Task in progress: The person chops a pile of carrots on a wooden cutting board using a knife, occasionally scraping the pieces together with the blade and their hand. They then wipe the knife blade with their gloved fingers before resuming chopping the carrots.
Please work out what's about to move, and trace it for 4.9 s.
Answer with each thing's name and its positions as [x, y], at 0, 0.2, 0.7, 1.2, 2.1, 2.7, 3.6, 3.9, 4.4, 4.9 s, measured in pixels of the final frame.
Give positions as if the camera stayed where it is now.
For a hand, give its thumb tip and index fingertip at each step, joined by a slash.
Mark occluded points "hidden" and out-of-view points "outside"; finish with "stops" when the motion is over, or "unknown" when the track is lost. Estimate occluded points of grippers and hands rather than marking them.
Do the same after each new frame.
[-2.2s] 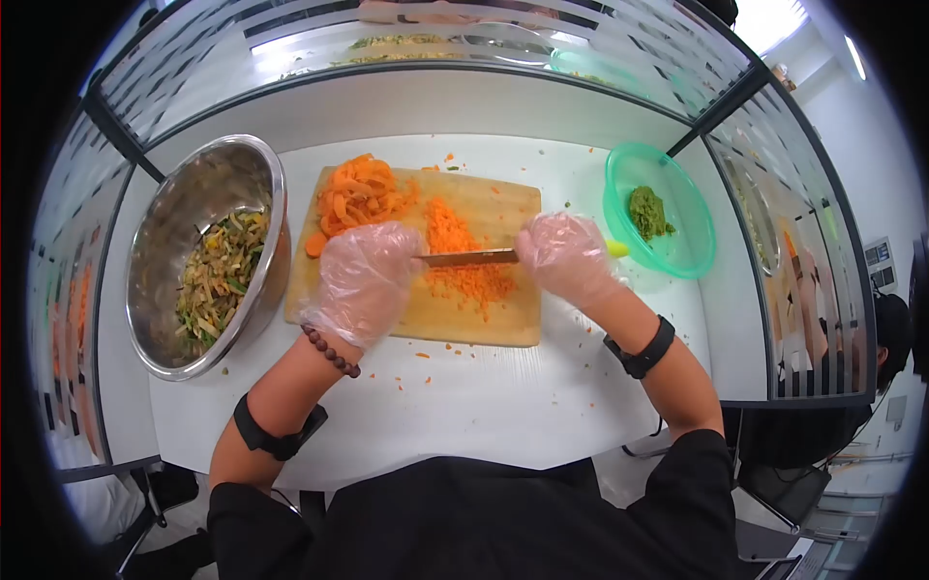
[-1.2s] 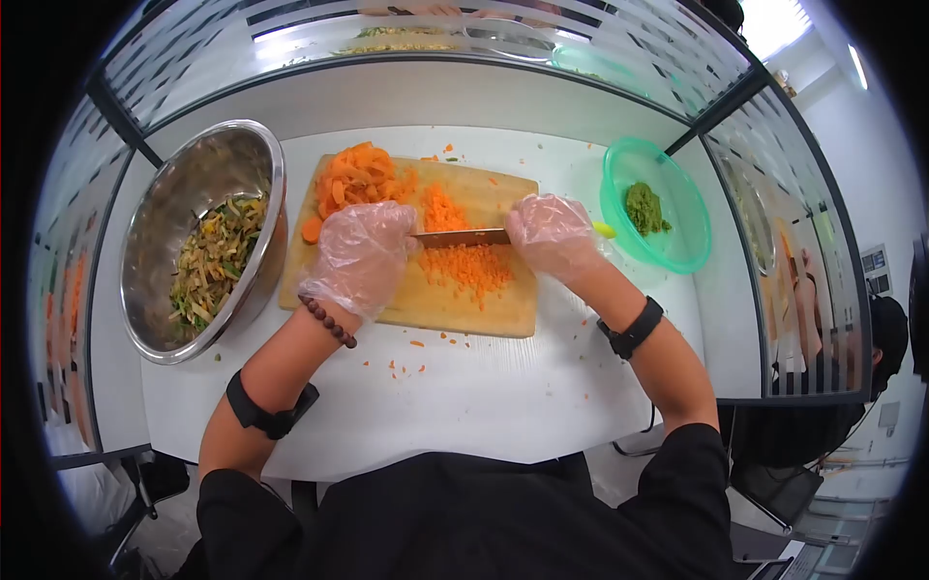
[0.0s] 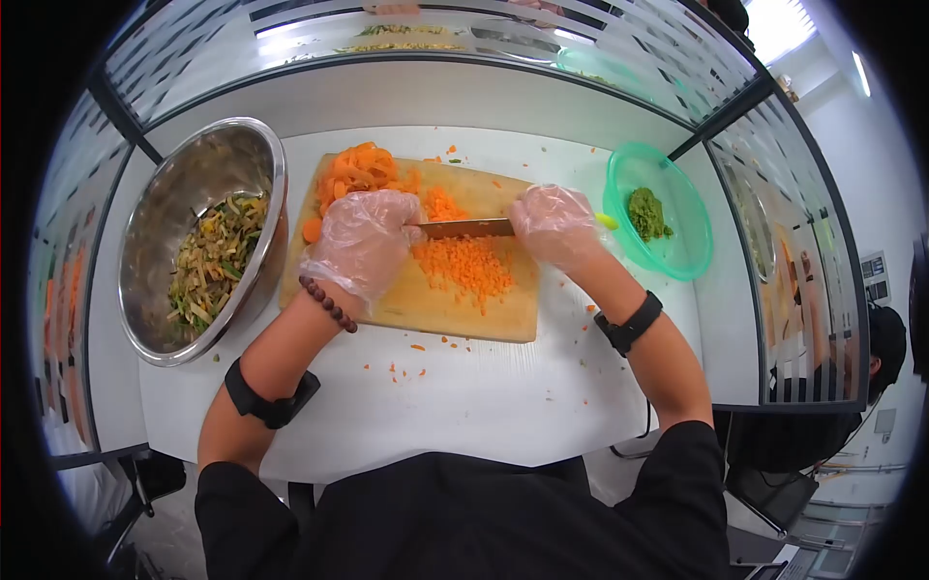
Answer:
kitchen knife with green handle: [498, 228] [500, 225] [500, 218] [502, 213] [502, 204] [498, 239] [491, 253] [490, 258] [492, 263] [493, 265]
left hand: [413, 227]/[404, 225] [413, 223]/[406, 221] [416, 217]/[407, 216] [416, 212]/[410, 210] [417, 199]/[411, 192] [411, 246]/[406, 239] [395, 257]/[393, 248] [395, 259]/[394, 251] [400, 270]/[393, 263] [399, 269]/[390, 263]
right hand: [515, 208]/[528, 217] [519, 208]/[529, 216] [525, 212]/[531, 212] [527, 210]/[532, 205] [526, 201]/[532, 201] [524, 231]/[533, 237] [518, 244]/[526, 250] [520, 242]/[526, 250] [516, 244]/[530, 256] [515, 246]/[530, 258]

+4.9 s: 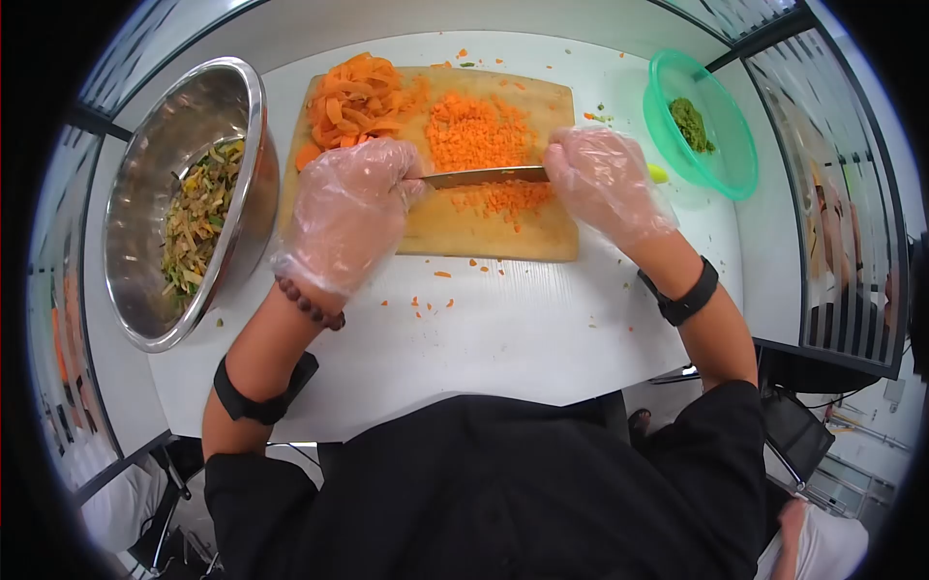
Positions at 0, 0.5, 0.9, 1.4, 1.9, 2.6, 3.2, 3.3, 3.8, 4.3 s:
kitchen knife with green handle: [527, 174] [534, 173] [536, 170] [532, 183] [523, 148] [515, 141] [506, 134] [508, 127] [501, 127] [504, 135]
left hand: [412, 186]/[401, 180] [421, 184]/[411, 179] [410, 184]/[408, 169] [422, 197]/[415, 190] [407, 166]/[399, 159] [402, 159]/[393, 152] [395, 161]/[386, 155] [393, 155]/[384, 148] [392, 159]/[384, 150] [387, 161]/[383, 150]
right hand: [550, 152]/[568, 166] [562, 150]/[574, 165] [566, 144]/[578, 159] [566, 166]/[571, 174] [551, 131]/[559, 137] [543, 125]/[543, 117] [536, 123]/[538, 116] [537, 116]/[541, 106] [522, 109]/[529, 110] [534, 123]/[541, 119]

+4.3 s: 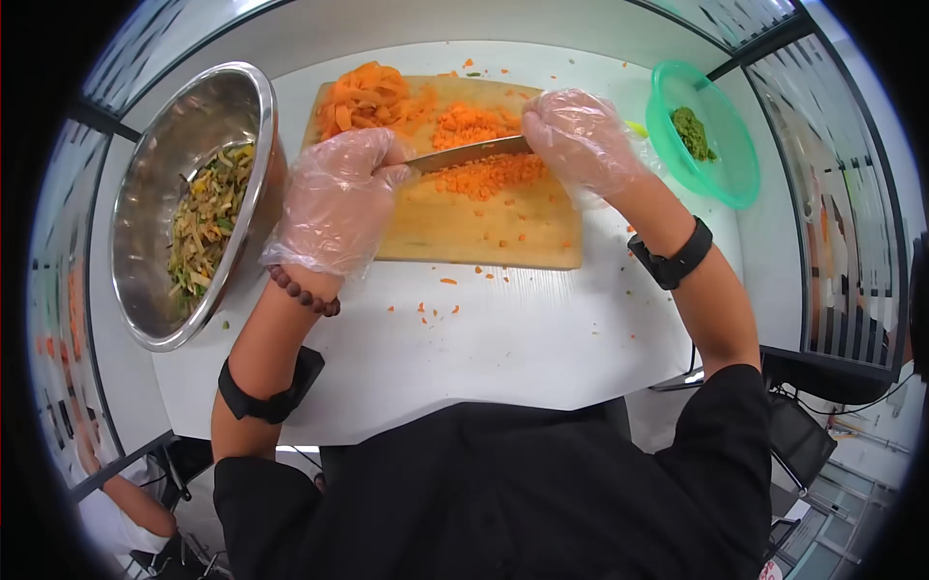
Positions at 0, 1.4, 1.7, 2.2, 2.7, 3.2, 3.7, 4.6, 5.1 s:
kitchen knife with green handle: [509, 145] [510, 187] [515, 194] [522, 206] [521, 211] [564, 191] [580, 228] [551, 224] [590, 191]
left hand: [395, 169]/[392, 158] [394, 200]/[397, 184] [394, 208]/[396, 194] [394, 218]/[395, 206] [394, 215]/[396, 199] [454, 282]/[524, 211] [454, 194]/[505, 133] [385, 98]/[467, 101] [342, 123]/[428, 132]
right hand: [538, 133]/[545, 129] [540, 166]/[546, 171] [540, 174]/[544, 174] [551, 182]/[559, 189] [552, 192]/[556, 199] [579, 227]/[558, 196] [632, 273]/[578, 240] [585, 285]/[571, 224] [614, 247]/[596, 193]

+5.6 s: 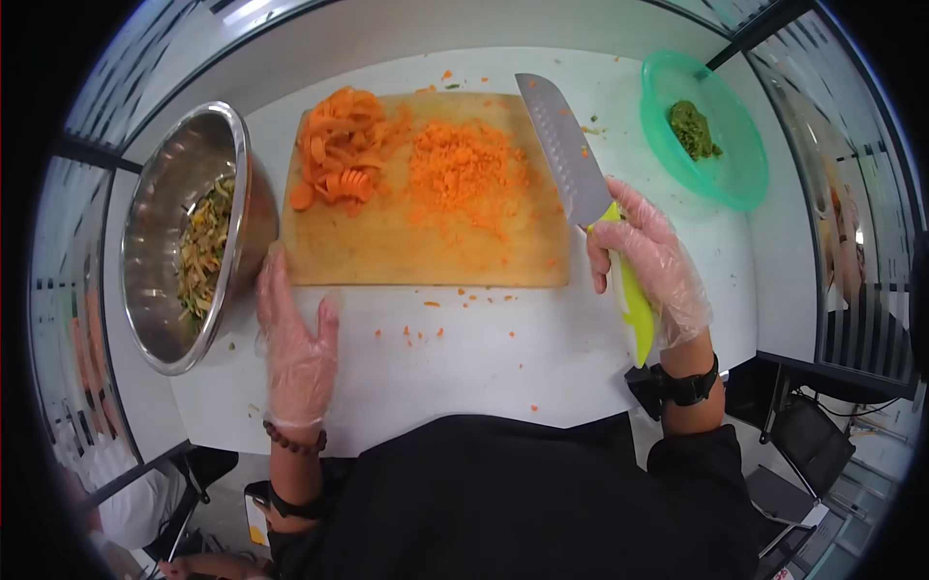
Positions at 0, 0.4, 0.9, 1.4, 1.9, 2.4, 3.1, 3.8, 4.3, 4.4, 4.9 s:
kitchen knife with green handle: [581, 181] [566, 187] [568, 194] [595, 243] [513, 430] [518, 439] [677, 394] [714, 302] [590, 166] [588, 143] [581, 155]
wooden cutting board: [424, 187] [422, 190] [430, 198] [446, 240] stops
left hand: [327, 298]/[280, 248] [316, 285]/[262, 243] [312, 298]/[270, 264] [316, 347]/[288, 310] [297, 382]/[271, 345] [298, 388]/[274, 350] [297, 391]/[279, 350] [301, 397]/[280, 357] [444, 528]/[502, 549] [465, 543]/[532, 568] [413, 374]/[449, 347]
right hand: [597, 227]/[578, 182] [583, 234]/[565, 187] [589, 240]/[572, 193] [615, 292]/[605, 240] [561, 489]/[537, 436] [540, 485]/[532, 437] [679, 445]/[690, 412] [719, 352]/[725, 322] [634, 201]/[638, 183] [628, 175]/[632, 157] [623, 181]/[625, 164]

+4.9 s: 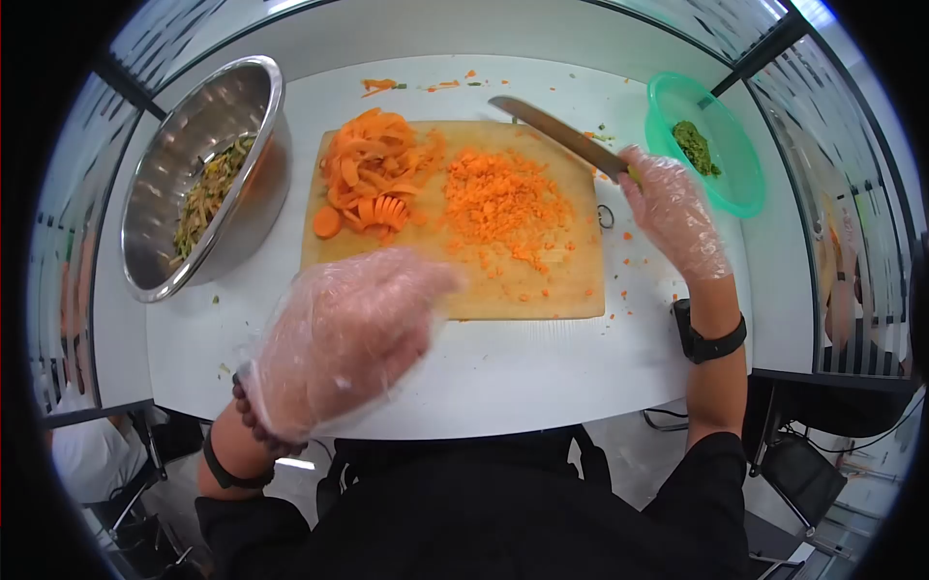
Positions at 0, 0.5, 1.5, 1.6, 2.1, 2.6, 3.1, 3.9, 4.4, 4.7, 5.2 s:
kitchen knife with green handle: [588, 149] [568, 176] [551, 160] [545, 171] [558, 179] [537, 193] [560, 221] [548, 284] [534, 255] [534, 252] [526, 262]
pile of chopped carrot: [504, 200] [504, 200] [504, 200] [503, 214] [497, 223] [487, 230] [428, 239] [499, 219] [514, 223] stops
left hand: [406, 313]/[449, 283] [362, 262]/[382, 238] [354, 259]/[379, 249] [351, 260]/[376, 248] [348, 247]/[372, 240] [341, 246]/[365, 239] [308, 236]/[340, 224] [305, 237]/[334, 227] [324, 234]/[351, 224] [331, 230]/[359, 221] [328, 240]/[355, 231]
right hand: [626, 176]/[628, 161] [620, 201]/[613, 183] [614, 173]/[604, 166] [607, 177]/[596, 172] [620, 188]/[607, 178] [619, 183]/[594, 175] [628, 255]/[623, 237] [595, 334]/[596, 315] [576, 307]/[577, 281] [578, 303]/[574, 275] [570, 311]/[578, 293]

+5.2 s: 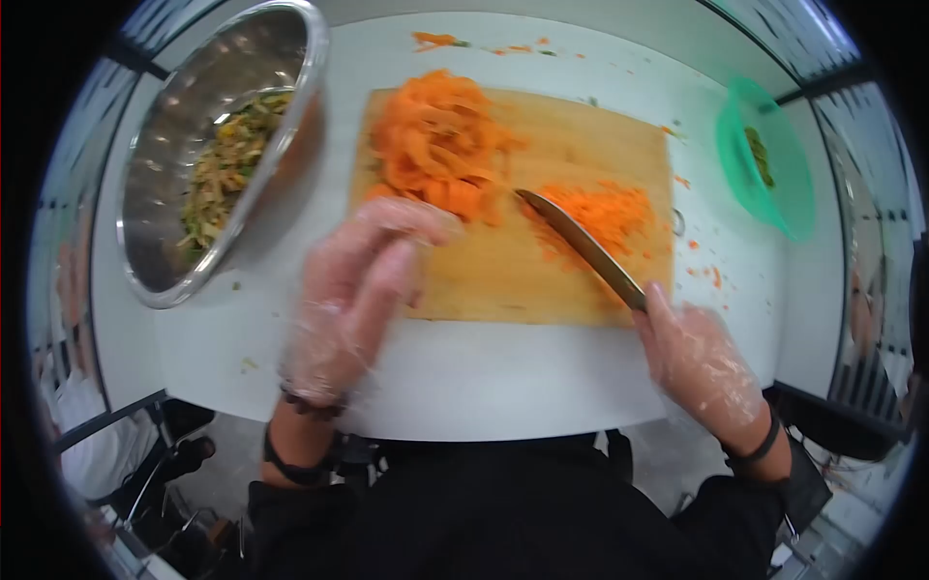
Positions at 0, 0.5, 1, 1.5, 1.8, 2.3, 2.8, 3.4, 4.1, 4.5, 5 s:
kitchen knife with green handle: [604, 265] [610, 266] [618, 280] [599, 258] [600, 268] [591, 274] [594, 257] [599, 268] [598, 244] [608, 231] [613, 219]
left hand: [406, 245]/[440, 233] [424, 260]/[452, 244] [434, 257]/[454, 249] [437, 259]/[460, 250] [443, 265]/[466, 255] [457, 277]/[476, 260] [476, 293]/[492, 273] [446, 265]/[465, 249] [453, 266]/[470, 252] stops
right hand: [644, 324]/[654, 307] [655, 327]/[664, 317] [661, 334]/[672, 326] [638, 314]/[643, 295] [646, 334]/[647, 308] [633, 332]/[636, 313] [634, 312]/[641, 293] [639, 323]/[648, 309] [639, 304]/[648, 286] [643, 288]/[651, 258] [643, 273]/[653, 244]

